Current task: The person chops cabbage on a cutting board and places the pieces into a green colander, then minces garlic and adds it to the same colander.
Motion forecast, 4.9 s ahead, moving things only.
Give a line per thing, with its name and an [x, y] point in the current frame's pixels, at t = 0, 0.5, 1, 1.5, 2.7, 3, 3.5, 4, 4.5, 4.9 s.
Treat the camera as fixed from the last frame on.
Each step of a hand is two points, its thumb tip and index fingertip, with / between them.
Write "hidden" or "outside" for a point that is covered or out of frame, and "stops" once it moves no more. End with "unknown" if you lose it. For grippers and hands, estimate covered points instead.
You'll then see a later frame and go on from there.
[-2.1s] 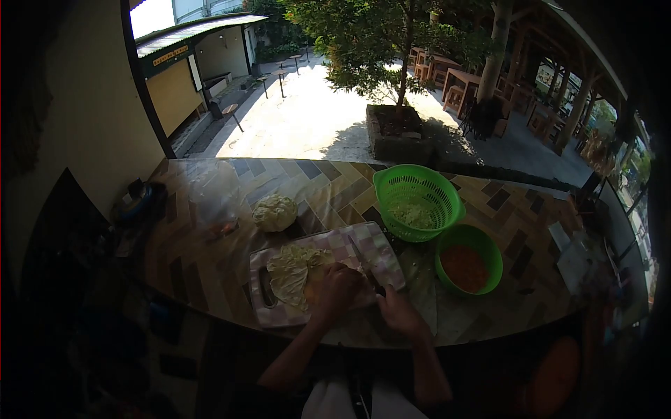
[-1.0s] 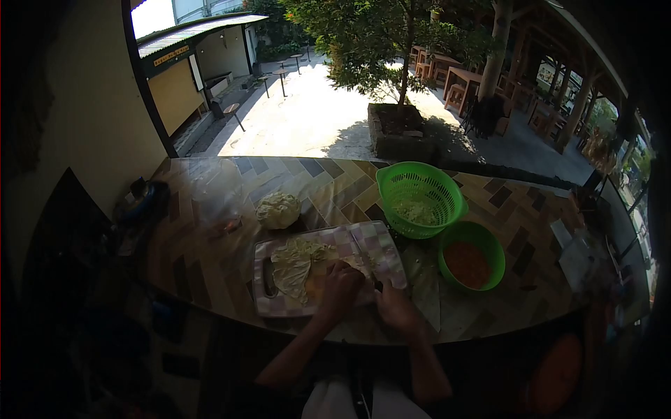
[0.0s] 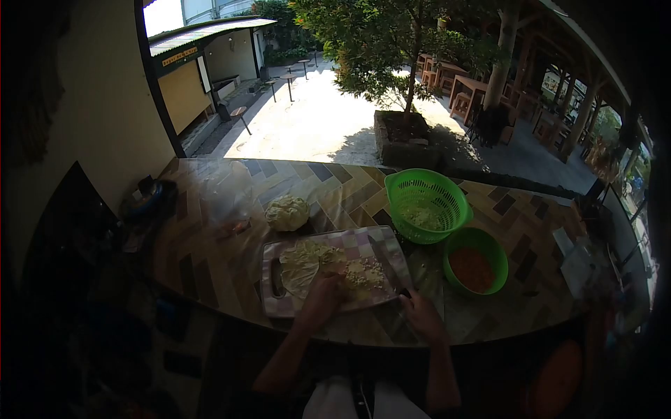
kitchen knife with black handle: [386, 266] [392, 266] [384, 276] [389, 280] [447, 202] [447, 206] [447, 206] [447, 203] [450, 205] [454, 201]
pile of chopped cabbage: [363, 274] [363, 274] [363, 274] [362, 273] [430, 212] [430, 220] stops
left hand: [340, 290]/[343, 276] [345, 295]/[347, 282] [352, 292]/[354, 276] [353, 291]/[357, 281] [425, 200]/[426, 196] [419, 200]/[422, 198] [436, 209]/[438, 204] [441, 214]/[445, 211] [432, 212]/[438, 198] [441, 209]/[439, 204]
right hand: [402, 295]/[403, 294] [411, 295]/[414, 303] [409, 298]/[411, 307] [415, 299]/[420, 292] [466, 227]/[470, 223] [464, 228]/[467, 226] [462, 228]/[467, 228] [464, 226]/[467, 225] [468, 227]/[472, 228] [470, 227]/[472, 229]

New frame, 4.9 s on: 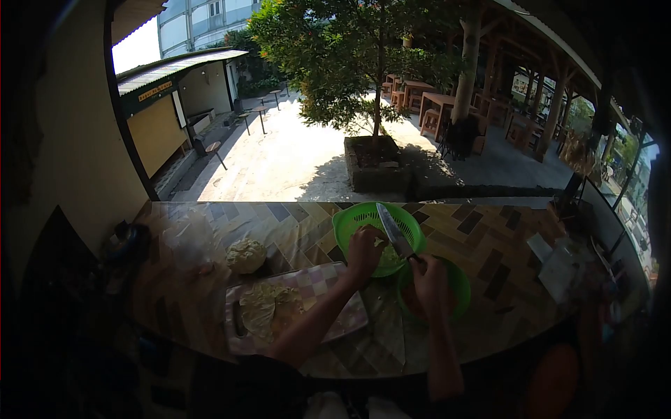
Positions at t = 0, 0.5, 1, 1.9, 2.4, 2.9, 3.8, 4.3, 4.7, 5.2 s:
kitchen knife with black handle: [396, 235] [397, 236] [379, 248] [329, 318] [349, 308] [352, 310] [321, 320] [321, 321] [370, 247] [391, 231]
left hand: [386, 243]/[384, 238] [383, 244]/[386, 240] [351, 246]/[347, 239] [281, 316]/[282, 308] [299, 319]/[303, 314] [290, 329]/[290, 319] [304, 330]/[305, 325] [310, 327]/[312, 321] [360, 250]/[364, 245] [375, 232]/[375, 226]
right hand: [414, 260]/[419, 260] [411, 263]/[417, 262] [399, 284]/[406, 278] [358, 330]/[363, 319] [371, 329]/[382, 321] [374, 333]/[385, 324] [338, 341]/[347, 338] [336, 341]/[342, 339] [386, 277]/[394, 283] [406, 255]/[412, 257]

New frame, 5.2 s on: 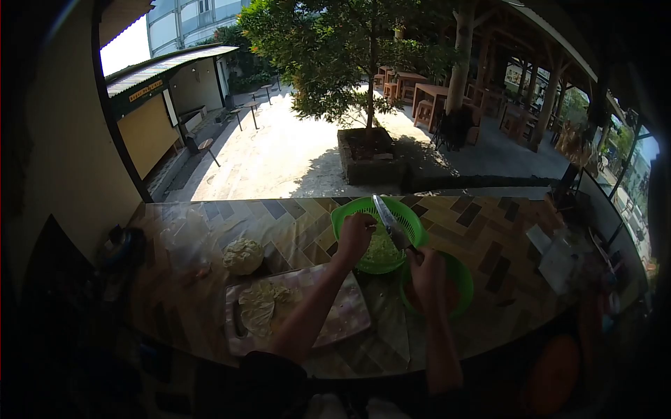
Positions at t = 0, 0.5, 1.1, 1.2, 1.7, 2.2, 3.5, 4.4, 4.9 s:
kitchen knife with black handle: [393, 227] [394, 226] [396, 235] [398, 238] [395, 245] [364, 251] [327, 317] [325, 309] [321, 303]
small bunch of cabbage scraps: hidden hidden hidden hidden hidden hidden [291, 330] [317, 310] [315, 312]
left hand: [376, 229]/[375, 222] [381, 237]/[384, 232] [366, 226]/[370, 219] [360, 219]/[362, 210] [362, 222]/[362, 215] [321, 296]/[322, 292] [298, 335]/[296, 328] [320, 321]/[322, 317] [321, 326]/[324, 322]
right hand: [409, 252]/[415, 254] [409, 251]/[418, 253] [414, 258]/[423, 258] [416, 259]/[424, 260] [417, 266]/[428, 265] [383, 291]/[392, 288] [354, 334]/[361, 325] [342, 337]/[349, 330] [336, 335]/[340, 326]

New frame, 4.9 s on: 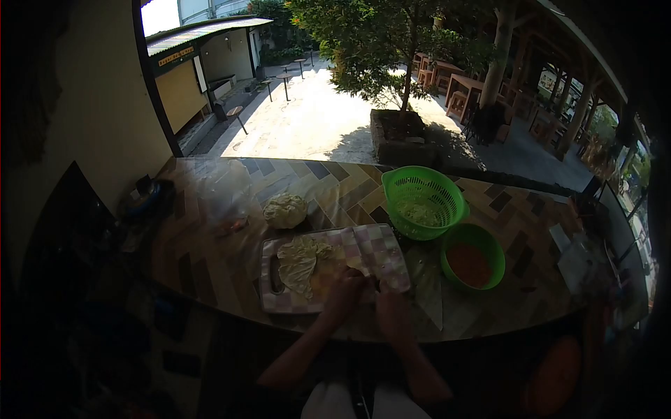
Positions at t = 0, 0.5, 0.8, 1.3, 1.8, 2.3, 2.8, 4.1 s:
kitchen knife with black handle: [366, 262] [365, 261] [364, 266] [362, 265] [384, 259] [384, 271] [373, 276] [447, 197]
small bunch of cabbage scraps: [359, 270] [361, 273] [358, 272] [359, 275] [373, 278] [368, 280] [365, 284] [423, 212]
left hand: [364, 285]/[367, 281] [363, 279]/[361, 272] [363, 281]/[359, 272] [362, 281]/[358, 274] [361, 279]/[363, 273] [353, 290]/[357, 278] [363, 286]/[367, 278] [433, 215]/[433, 209]
right hand: [378, 295]/[381, 287] [378, 294]/[380, 289] [376, 303]/[380, 298] [372, 303]/[377, 297] [396, 286]/[401, 278] [398, 298]/[401, 294] [386, 303]/[389, 300] [454, 222]/[459, 223]

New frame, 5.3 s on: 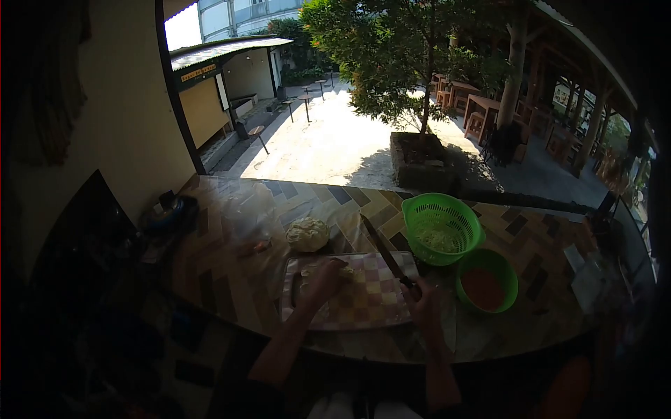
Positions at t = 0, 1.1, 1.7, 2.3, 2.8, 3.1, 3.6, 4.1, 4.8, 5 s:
kitchen knife with black handle: [386, 255] [387, 278] [390, 288] [392, 288] [381, 298] [389, 293] [385, 293] [395, 294] stops
bunch of cabbage leaf strips: [344, 272] [368, 291] [374, 291] [376, 292] [368, 292] [368, 292] [366, 291] [371, 292] [370, 297] [370, 297]
left hand: [348, 280]/[343, 265] [357, 285]/[358, 275] [348, 271]/[351, 270] [368, 290]/[371, 282] [368, 300]/[367, 286] [366, 297]/[369, 280] [369, 304]/[374, 298] [377, 307]/[378, 302] [371, 288]/[372, 284] [375, 285]/[375, 280]
right hand: [403, 287]/[407, 282] [401, 309]/[406, 303] [402, 320]/[409, 313] [404, 321]/[411, 313] [399, 326]/[402, 319] [406, 325]/[409, 321] [393, 325]/[399, 318] [403, 325]/[409, 317] stops

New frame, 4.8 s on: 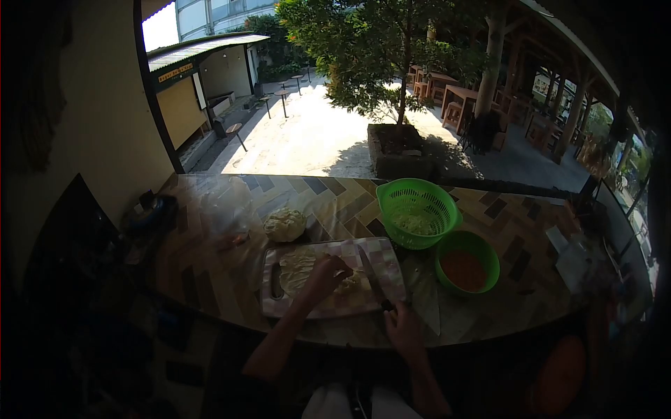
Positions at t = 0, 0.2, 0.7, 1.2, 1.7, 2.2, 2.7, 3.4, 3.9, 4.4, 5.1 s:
kitchen knife with black handle: [373, 279] [375, 280] [373, 281] [367, 281] [368, 283] [369, 283] [369, 288] [362, 284] [360, 281] [355, 271] [355, 279]
left hand: [350, 274]/[350, 270] [353, 272]/[353, 266] [350, 267]/[352, 268] [340, 287]/[339, 273] [349, 283]/[348, 270] [344, 289]/[349, 274] [346, 292]/[352, 283] [348, 288]/[350, 279] [353, 288]/[353, 284] [352, 291]/[354, 286] [346, 291]/[351, 283]
right hand: [386, 312]/[391, 305] [386, 313]/[391, 304] [386, 316]/[391, 306] [380, 316]/[386, 306] [381, 319]/[387, 305] [384, 315]/[388, 306] [388, 317]/[392, 308] [375, 319]/[382, 310] [373, 314]/[379, 306] [367, 297]/[370, 293] [365, 307]/[369, 303]

